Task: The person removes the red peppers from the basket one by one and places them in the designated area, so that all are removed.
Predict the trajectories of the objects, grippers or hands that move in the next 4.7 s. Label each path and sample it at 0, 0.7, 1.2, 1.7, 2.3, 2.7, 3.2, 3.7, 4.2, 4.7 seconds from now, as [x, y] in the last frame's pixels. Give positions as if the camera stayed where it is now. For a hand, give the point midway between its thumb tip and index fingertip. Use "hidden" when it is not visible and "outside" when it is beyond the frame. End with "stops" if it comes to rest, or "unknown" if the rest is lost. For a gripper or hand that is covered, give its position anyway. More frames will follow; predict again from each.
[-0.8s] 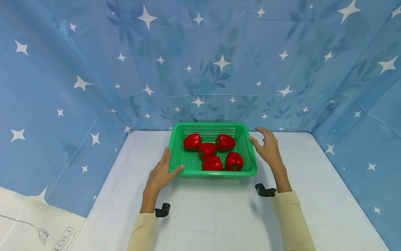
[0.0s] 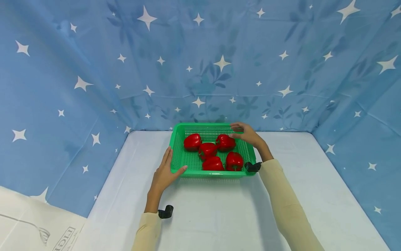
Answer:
red bell pepper: [226, 143] [226, 143] [225, 142] [225, 142] [225, 143] [226, 143] [225, 143] [227, 142] [228, 139] [232, 134]
right hand: [233, 131] [227, 137] [226, 138] [227, 140] [228, 142] [228, 142] [228, 143] [230, 140] [232, 136] [236, 131]

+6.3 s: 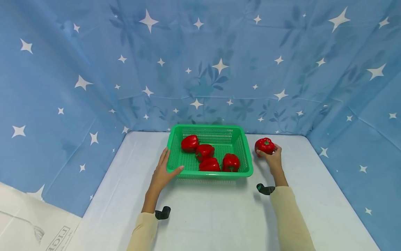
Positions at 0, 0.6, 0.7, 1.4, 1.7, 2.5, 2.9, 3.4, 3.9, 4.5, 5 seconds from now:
right hand: [271, 148] [270, 150] [270, 150] [270, 149] [270, 149] [274, 146] [280, 140] [274, 126] [240, 126] [218, 141] [210, 147]

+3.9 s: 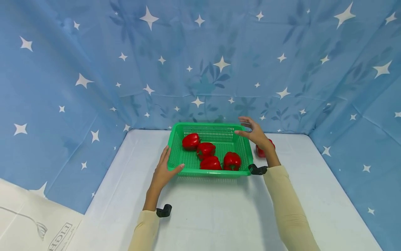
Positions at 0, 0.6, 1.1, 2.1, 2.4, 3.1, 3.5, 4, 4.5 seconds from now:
red bell pepper: [206, 151] [206, 151] [206, 151] [205, 151] [206, 151] [206, 149] [207, 148] [211, 142] [213, 137]
right hand: [241, 125] [219, 139] [211, 145] [206, 149] [206, 150] [207, 148] [210, 146] [212, 140] [217, 135]

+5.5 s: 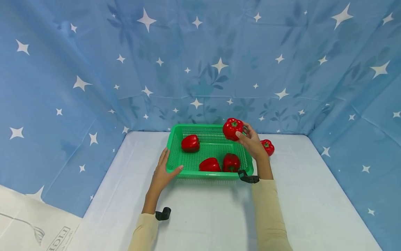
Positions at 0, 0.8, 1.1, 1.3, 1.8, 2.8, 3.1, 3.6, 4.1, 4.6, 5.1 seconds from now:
red bell pepper: [234, 129] [277, 124] [289, 131] [290, 138] [288, 148] [282, 150] stops
right hand: [241, 127] [286, 124] [297, 130] [299, 136] [297, 147] [291, 149] unknown

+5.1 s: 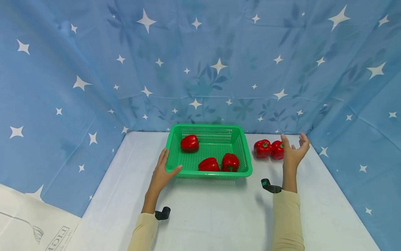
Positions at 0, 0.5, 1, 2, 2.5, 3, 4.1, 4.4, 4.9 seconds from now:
red bell pepper: [230, 163] [230, 163] [230, 163] [230, 163] [229, 162] [229, 162] [230, 159] [227, 153] [221, 147]
right hand: [296, 133] [252, 126] [227, 141] [227, 159] [227, 163] [229, 163] [230, 160] [227, 153] [223, 144]

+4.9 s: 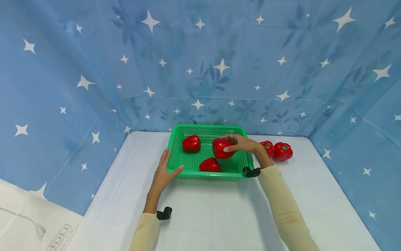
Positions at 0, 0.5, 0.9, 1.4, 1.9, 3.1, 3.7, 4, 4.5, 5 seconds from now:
red bell pepper: [223, 148] [222, 142] [223, 140] [234, 135] [249, 138] [274, 163] [271, 165] stops
right hand: [225, 145] [227, 139] [228, 138] [240, 133] [256, 138] [279, 164] [276, 167] stops

